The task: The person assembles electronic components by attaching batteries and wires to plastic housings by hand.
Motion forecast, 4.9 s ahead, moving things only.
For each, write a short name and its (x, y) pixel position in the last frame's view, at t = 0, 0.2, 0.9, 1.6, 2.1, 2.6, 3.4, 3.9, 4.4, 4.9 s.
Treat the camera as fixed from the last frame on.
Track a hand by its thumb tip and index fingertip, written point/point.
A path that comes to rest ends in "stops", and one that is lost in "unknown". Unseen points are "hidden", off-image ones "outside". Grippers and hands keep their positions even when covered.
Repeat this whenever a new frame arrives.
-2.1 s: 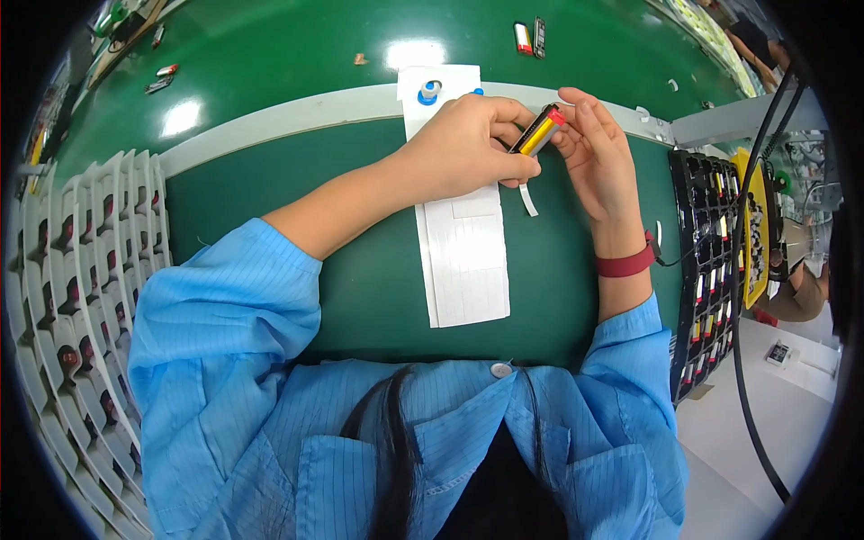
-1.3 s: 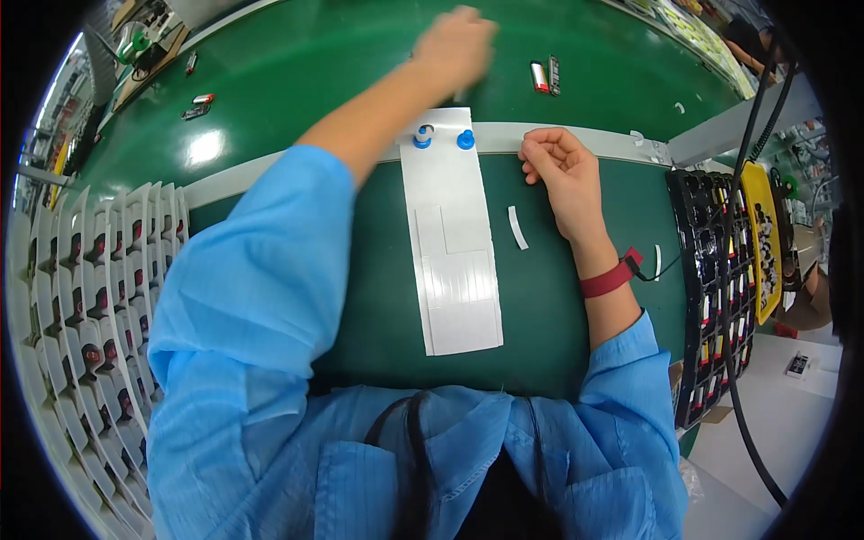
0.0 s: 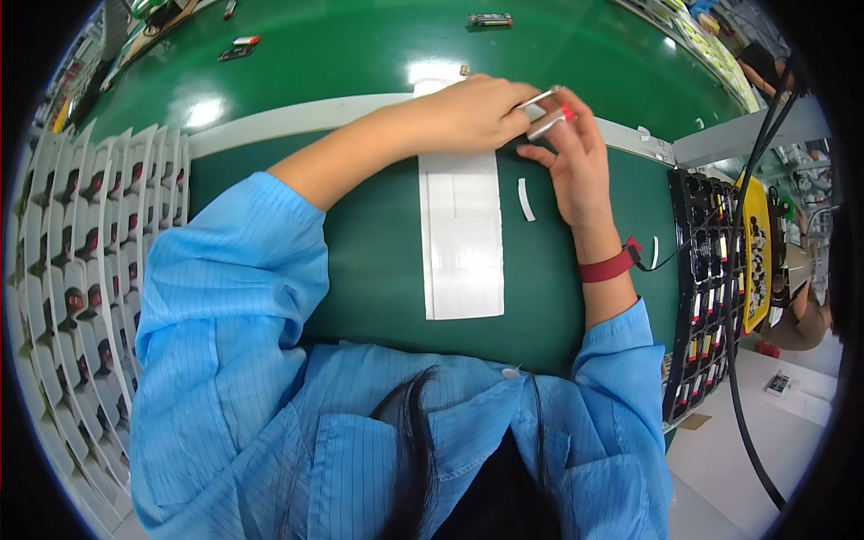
battery and circuit board assembly: (544, 115) (529, 130) (521, 131) (517, 143) (516, 149) (515, 148) (523, 160) (503, 167) stops
white adhesive strip: hidden hidden hidden (485, 234) (523, 136) (522, 137) (533, 149) (520, 156) (526, 146) (527, 152)
left hand: (520, 107)/(530, 104) (505, 122)/(520, 122) (506, 123)/(516, 115) (502, 123)/(511, 125) (503, 124)/(513, 134) (504, 126)/(512, 131) (515, 142)/(523, 148) (514, 140)/(522, 161) (520, 153)/(527, 161) (519, 163)/(527, 164)
right hand: (551, 119)/(553, 96) (544, 132)/(543, 116) (457, 198)/(448, 167) (500, 245)/(507, 233) (552, 137)/(568, 132) (546, 140)/(565, 136) (553, 146)/(565, 125) (543, 157)/(552, 142) (539, 152)/(553, 137) (543, 152)/(559, 127)

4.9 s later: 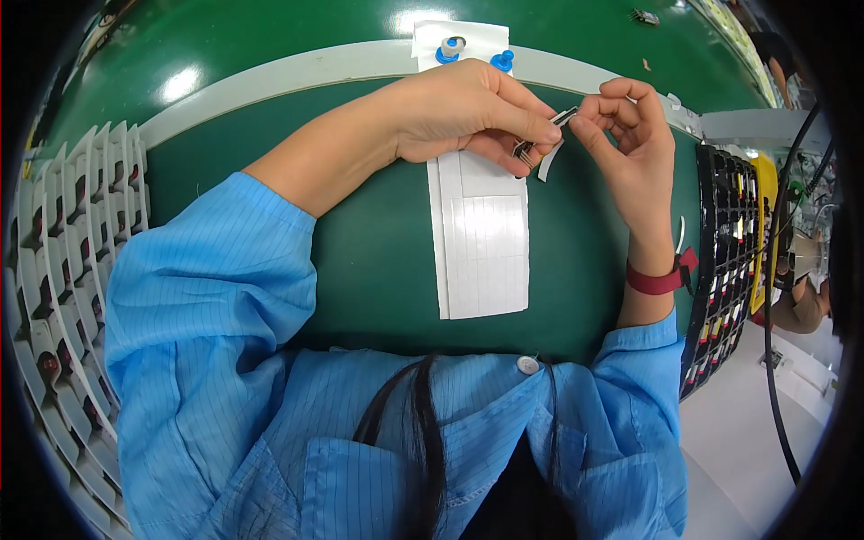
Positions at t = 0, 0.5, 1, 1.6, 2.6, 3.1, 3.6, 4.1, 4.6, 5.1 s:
battery and circuit board assembly: (544, 134) (556, 124) (554, 133) (570, 96) (573, 121) (570, 123) (568, 119) (543, 7) (527, 4) (509, 1)
battery and circuit board assembly: hidden hidden hidden hidden hidden hidden hidden outside outside (581, 81)
left hand: (558, 132)/(561, 132) (560, 122)/(565, 126) (561, 125)/(563, 130) (558, 83)/(580, 94) (564, 128)/(570, 107) (564, 133)/(573, 111) (561, 153)/(564, 139) (524, 36)/(519, 16) outside (580, 72)/(571, 64)
right hand: (581, 118)/(602, 92) (576, 112)/(605, 103) (576, 120)/(599, 103) (613, 71)/(603, 49) (588, 107)/(616, 95) (588, 103)/(617, 99) (587, 100)/(610, 99) (628, 84)/(610, 77) (583, 83)/(575, 82) (597, 86)/(601, 57)

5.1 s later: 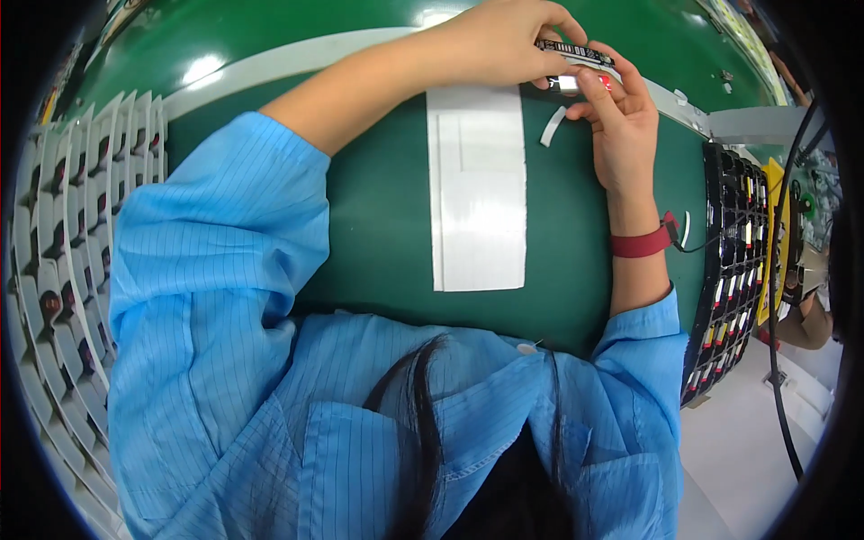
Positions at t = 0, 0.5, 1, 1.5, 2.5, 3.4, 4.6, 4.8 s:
battery and circuit board assembly: (599, 8) (635, 20) stops
battery and circuit board assembly: (576, 67) (563, 81) (567, 81) (559, 84) (539, 77) (560, 97) (549, 120) (543, 119)
white adhesive strip: hidden hidden hidden (512, 148) (527, 148) (561, 83) (559, 101) (550, 101)
left hand: (574, 58)/(568, 53) (551, 71)/(563, 62) (551, 71)/(562, 66) (544, 66)/(553, 67) (525, 64)/(537, 69) (551, 70)/(563, 80) (553, 94)/(563, 115) (552, 94)/(561, 115)
right hand: (593, 73)/(599, 47) (474, 142)/(467, 108) (464, 133)/(468, 114) (559, 149)/(584, 108) (587, 169)/(630, 122) (600, 86)/(618, 92) (594, 108)/(607, 88) (588, 111)/(598, 95)

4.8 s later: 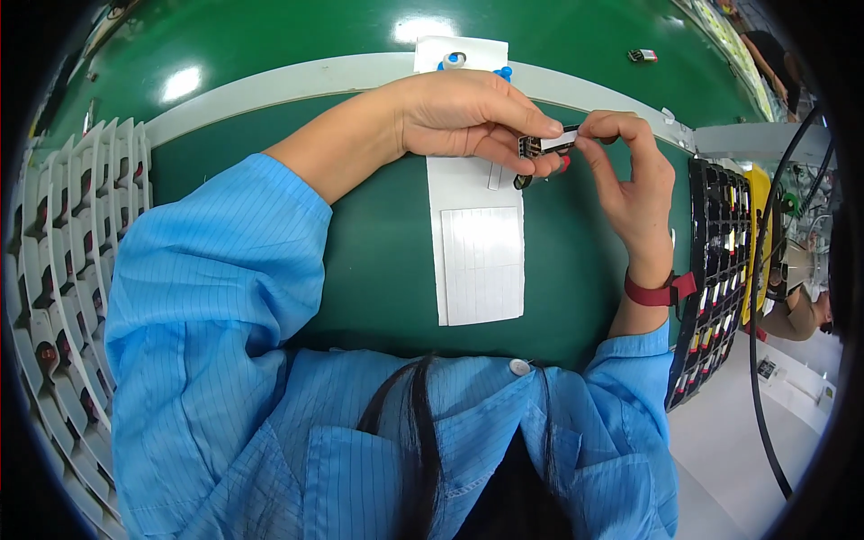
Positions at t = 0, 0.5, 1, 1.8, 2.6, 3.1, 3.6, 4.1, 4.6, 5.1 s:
battery and circuit board assembly: (545, 153) (568, 131) (563, 126) (567, 92) (593, 128) (582, 124) (572, 128) (576, 125) (513, 4) (569, 30)
battery and circuit board assembly: (89, 119) (89, 119) (89, 119) (89, 119) (89, 119) (89, 119) (89, 119) (89, 119) (89, 119) (164, 33)
white adhesive strip: (558, 140) (579, 120) (577, 111) (664, 72) stops
left hand: (556, 127)/(561, 144) (575, 136)/(577, 136) (573, 129)/(573, 136) (569, 86)/(590, 109) (571, 134)/(577, 112) (568, 140)/(578, 116) (573, 165)/(584, 127) (571, 152)/(573, 138) (531, 27)/(515, 9) (174, 35)/(153, 47)
right hand: (587, 141)/(599, 126) (594, 123)/(618, 116) (589, 131)/(608, 118) (622, 88)/(606, 67) (596, 127)/(618, 106) (596, 120)/(618, 104) (587, 119)/(611, 106) (604, 115)/(610, 97) (603, 107)/(598, 98) (586, 108)/(584, 99)

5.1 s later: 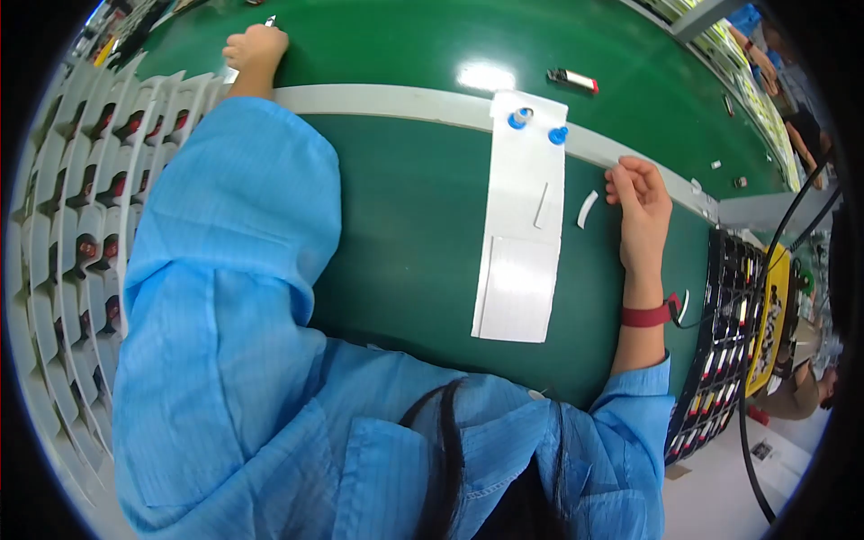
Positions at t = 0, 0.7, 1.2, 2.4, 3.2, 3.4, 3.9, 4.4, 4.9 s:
battery and circuit board assembly: (270, 22) (596, 142) (600, 186) (596, 186) (587, 186) (589, 186) (590, 184) (586, 198) (583, 199)
white adhesive strip: (543, 205) (543, 205) (543, 205) (609, 177) (593, 176) (595, 179) (596, 178) (592, 195) (592, 192)
left hand: (270, 26)/(248, 30) (572, 126)/(573, 117) (582, 175)/(589, 162) (584, 157)/(596, 167) (582, 161)/(593, 170) (583, 164)/(593, 170) (588, 169)/(594, 172) (588, 183)/(599, 193) (587, 180)/(597, 187)
right hand: (619, 168)/(618, 161) (643, 168)/(634, 161) (616, 187)/(613, 170) (641, 183)/(648, 174) (621, 181)/(634, 177) (622, 181)/(635, 180) (625, 180)/(636, 174) (619, 194)/(629, 184) (617, 192)/(626, 182)

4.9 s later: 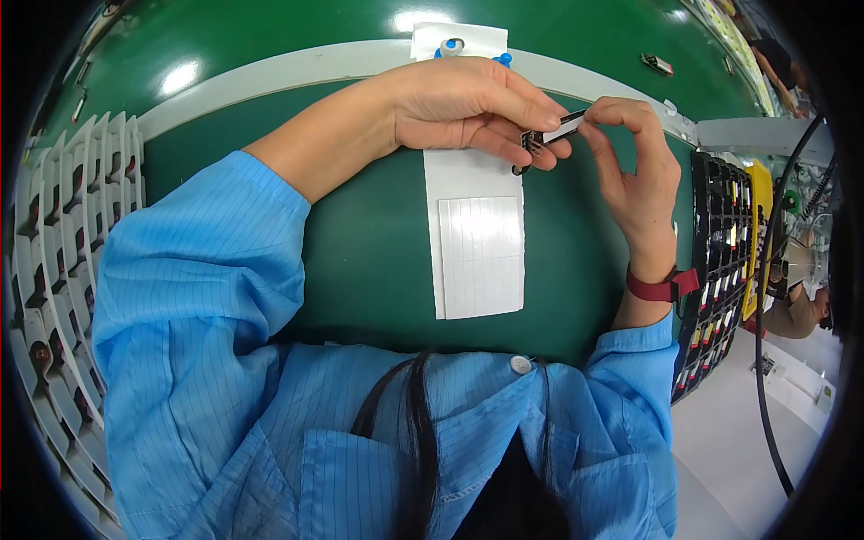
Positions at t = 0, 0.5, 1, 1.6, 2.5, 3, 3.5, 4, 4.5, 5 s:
battery and circuit board assembly: (549, 138) (564, 120) (554, 98) (571, 98) (572, 119) (571, 120) (570, 115) (562, 114) stops
white adhesive strip: (562, 130) (576, 107) (573, 122) (669, 80) stops
left hand: (554, 117)/(565, 122) (568, 126)/(573, 121) (562, 101)/(573, 108) (556, 84)/(574, 89) (564, 129)/(569, 109) (564, 129)/(570, 113) (559, 148)/(569, 125) (558, 147)/(552, 143) (563, 106)/(562, 134) (554, 104)/(556, 122)
right hand: (590, 125)/(602, 114) (602, 112)/(624, 97) (597, 124)/(615, 106) (607, 108)/(596, 76) (588, 106)/(608, 99) (585, 106)/(604, 102) (596, 111)/(605, 85) (587, 98)/(595, 85) (601, 94)/(586, 95) (589, 99)/(587, 88)

